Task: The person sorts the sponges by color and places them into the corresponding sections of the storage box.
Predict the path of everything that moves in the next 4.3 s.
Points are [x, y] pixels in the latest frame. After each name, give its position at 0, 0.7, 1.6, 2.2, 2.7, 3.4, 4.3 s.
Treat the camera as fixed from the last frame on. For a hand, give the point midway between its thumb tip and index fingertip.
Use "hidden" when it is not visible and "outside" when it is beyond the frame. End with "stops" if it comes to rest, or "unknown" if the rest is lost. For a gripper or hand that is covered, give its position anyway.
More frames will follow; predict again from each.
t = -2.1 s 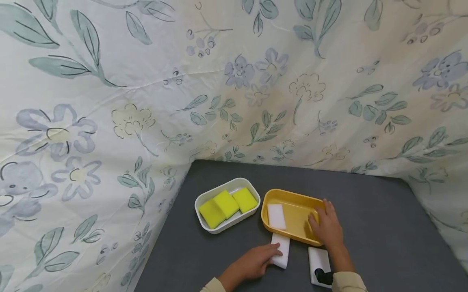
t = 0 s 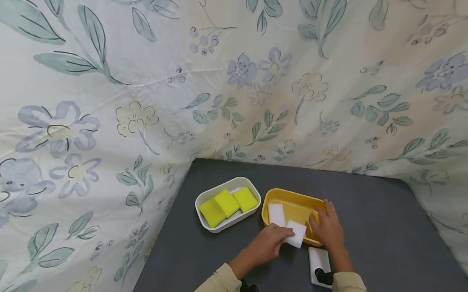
white rectangular sponge: [295, 234] [297, 227] stops
white rectangular sponge: [320, 265] [320, 265] [320, 265] [320, 265] [320, 265] [320, 265] [330, 267]
left hand: [293, 240] [296, 234] [300, 241] [305, 284] [302, 288] [316, 286] [328, 281]

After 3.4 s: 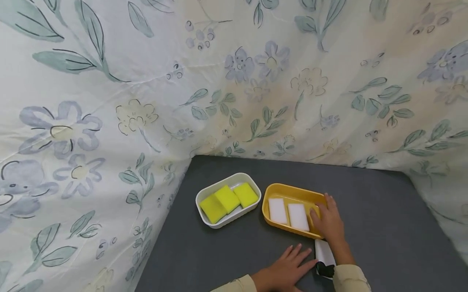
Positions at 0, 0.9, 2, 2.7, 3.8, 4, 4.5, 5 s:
white rectangular sponge: [325, 256] [328, 261] [308, 266] [309, 251] [304, 220] [307, 222] [313, 222] [315, 219]
left hand: [315, 280] [327, 274] [310, 274] [313, 261] [305, 219] [309, 219] [313, 220] [312, 225]

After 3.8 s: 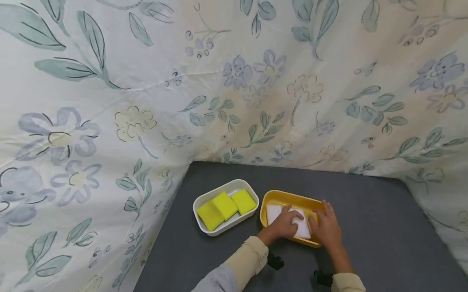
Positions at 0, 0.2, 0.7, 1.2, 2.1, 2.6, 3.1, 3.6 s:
white rectangular sponge: [301, 224] [304, 226] [309, 226] stops
left hand: [302, 224] [306, 224] [310, 224] [309, 230] [311, 231] [309, 237] [309, 234] [306, 234]

